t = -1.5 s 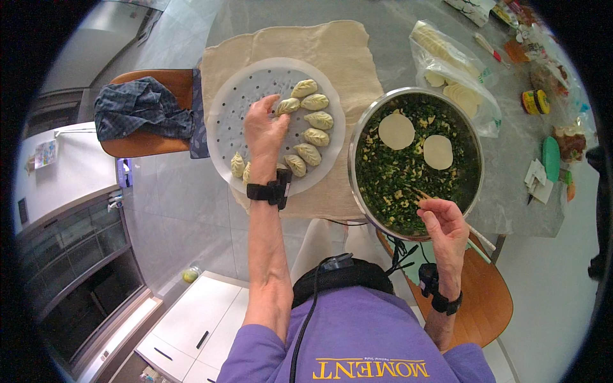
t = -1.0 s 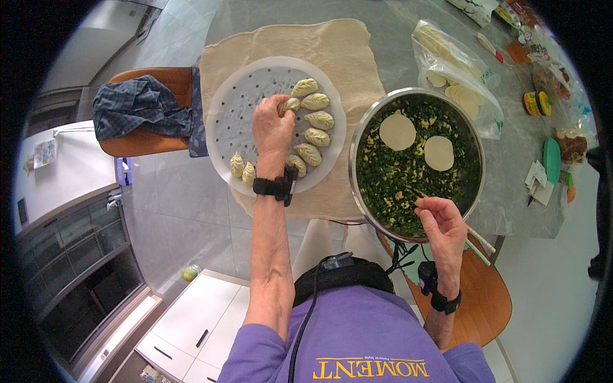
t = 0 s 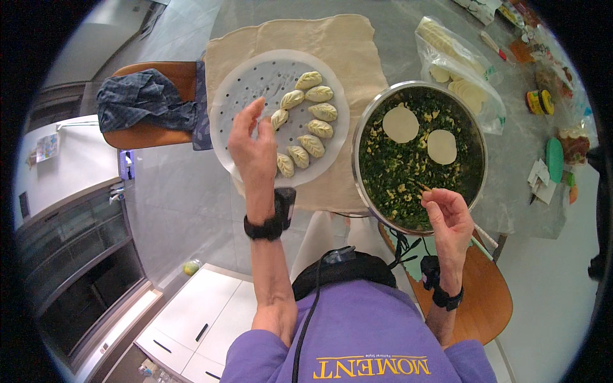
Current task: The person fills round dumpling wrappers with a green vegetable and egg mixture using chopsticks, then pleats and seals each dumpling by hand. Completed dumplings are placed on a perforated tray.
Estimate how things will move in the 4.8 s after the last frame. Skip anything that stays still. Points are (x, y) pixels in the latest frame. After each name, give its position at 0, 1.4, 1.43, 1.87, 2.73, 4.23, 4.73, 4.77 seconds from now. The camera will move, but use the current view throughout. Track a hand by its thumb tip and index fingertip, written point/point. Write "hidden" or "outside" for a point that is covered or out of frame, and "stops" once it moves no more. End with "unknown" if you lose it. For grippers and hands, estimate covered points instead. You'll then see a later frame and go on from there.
pleated dumpling: (279, 119) (280, 120) (282, 121) (296, 111) (295, 115) (300, 118) stops
left hand: (265, 121)/(260, 101) (283, 126)/(274, 115) (285, 126)/(276, 115) (297, 118)/(291, 107) (291, 121)/(289, 109) (290, 106)/(293, 94) stops

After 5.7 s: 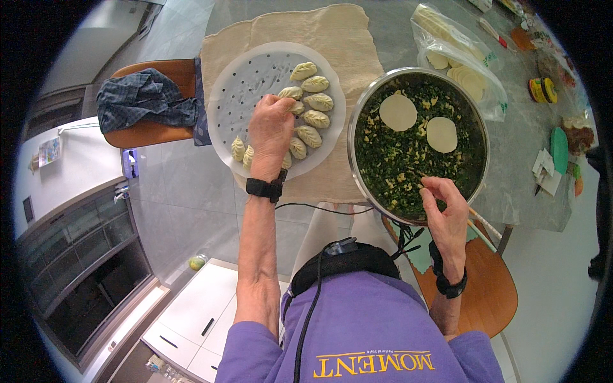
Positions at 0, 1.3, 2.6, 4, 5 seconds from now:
left hand: (288, 114)/(292, 105) (284, 101)/(280, 90) (288, 112)/(287, 100) (311, 87)/(310, 81) (423, 181)/(430, 172)
right hand: (424, 192)/(425, 181) (429, 195)/(431, 185) (430, 193)/(432, 184) (425, 189)/(427, 180) (444, 191)/(445, 182)

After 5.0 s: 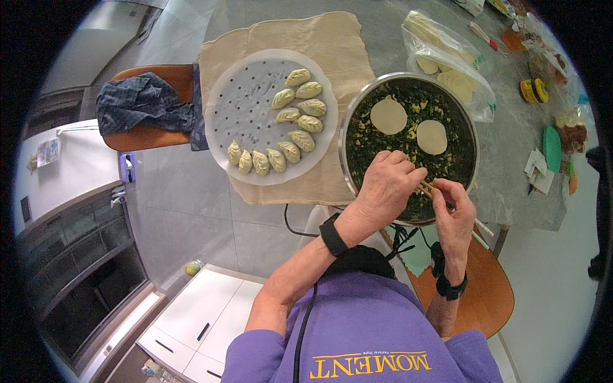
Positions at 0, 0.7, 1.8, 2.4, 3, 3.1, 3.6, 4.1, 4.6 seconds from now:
left hand: (413, 182)/(420, 173) (285, 120)/(286, 108) (281, 102)/(280, 91) (281, 101)/(281, 91) (282, 100)/(278, 91) (280, 99)/(276, 90) (387, 162)/(392, 142) (424, 153)/(431, 131) (420, 148)/(427, 130)
right hand: (435, 191)/(435, 183) (427, 186)/(429, 179) (427, 188)/(426, 179) (425, 189)/(427, 181) (424, 188)/(427, 180) (425, 188)/(427, 179) (439, 168)/(444, 155) (449, 206)/(454, 195) (458, 218)/(462, 206)

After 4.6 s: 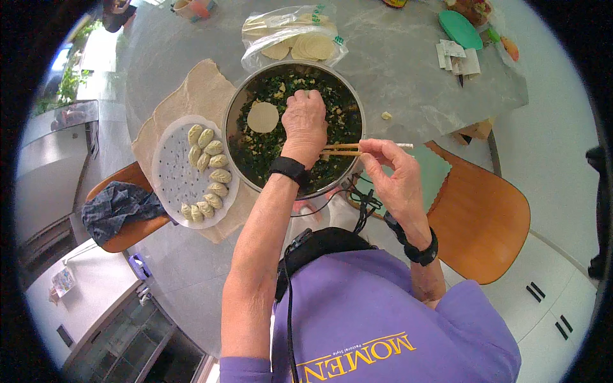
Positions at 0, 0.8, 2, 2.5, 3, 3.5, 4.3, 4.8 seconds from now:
round dumpling wrapper: (296, 112) (270, 127) (279, 143) (298, 148) (294, 148) (282, 148) (288, 150) (283, 154)
pair of wooden chopsticks: (366, 150) (363, 150) (384, 153) (340, 181) (325, 191) (292, 209) (353, 186) (355, 150)
left hand: (319, 120)/(312, 102) (251, 129)/(265, 114) (274, 154)/(277, 146) (300, 167)/(299, 156) (298, 158)/(297, 150) (284, 140)/(289, 134) (273, 141)/(288, 131) (267, 143)/(284, 134)
right hand: (362, 156)/(362, 143) (381, 151)/(389, 130) (386, 147)/(384, 145) (339, 178)/(339, 169) (323, 190)/(325, 181) (293, 222)/(288, 206) (375, 183)/(372, 174) (369, 137)/(363, 136)

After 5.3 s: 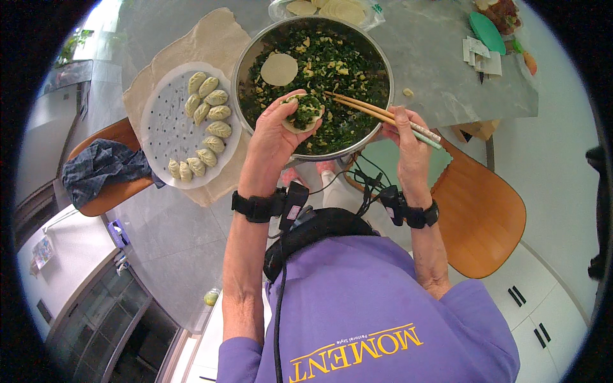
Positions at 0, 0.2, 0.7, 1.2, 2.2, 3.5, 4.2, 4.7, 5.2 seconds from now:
pair of wooden chopsticks: (385, 116) (385, 117) (383, 116) (383, 116) (383, 116) (386, 118) (408, 117) (414, 117) (400, 113)
left hand: (292, 102)/(303, 92) (294, 103)/(305, 92) (296, 103)/(307, 92) (296, 99)/(313, 91) (305, 98)/(313, 94) (299, 115)/(298, 93) (299, 114)/(298, 92) (298, 114)/(298, 91) (294, 115)/(293, 94)
right hand: (398, 108)/(391, 109) (389, 120)/(389, 115) (351, 154)/(353, 143) (318, 139)/(313, 130) (313, 115)/(315, 108) (385, 127)/(399, 116) (429, 113)/(424, 111) (424, 110)/(420, 110) (397, 102)/(395, 107)

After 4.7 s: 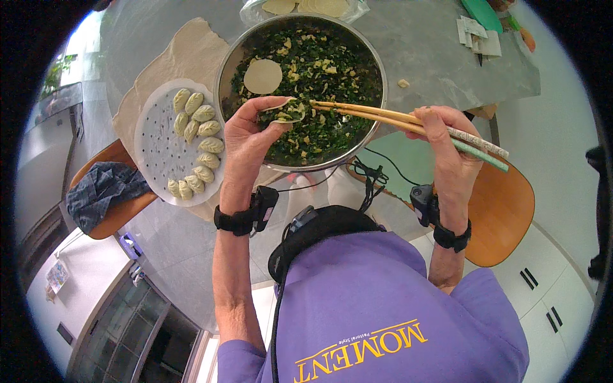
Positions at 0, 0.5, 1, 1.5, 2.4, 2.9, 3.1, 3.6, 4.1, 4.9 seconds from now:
pair of wooden chopsticks: (410, 123) (395, 116) (381, 111) stops
left hand: (287, 123)/(284, 99) (284, 125)/(280, 102) (289, 125)/(282, 101) (294, 127)/(287, 102) (288, 123)/(283, 99) (283, 124)/(277, 99) (282, 123)/(278, 99) (289, 122)/(285, 98) (292, 120)/(288, 96) (288, 100)/(294, 94)
right hand: (421, 111)/(417, 110) (391, 103)/(390, 107) (392, 100)/(385, 106) (330, 136)/(333, 116) (318, 115)/(305, 100) (316, 117)/(311, 106) (301, 116)/(300, 110) (303, 114)/(304, 106) (303, 105)/(304, 102) (306, 113)/(309, 105)

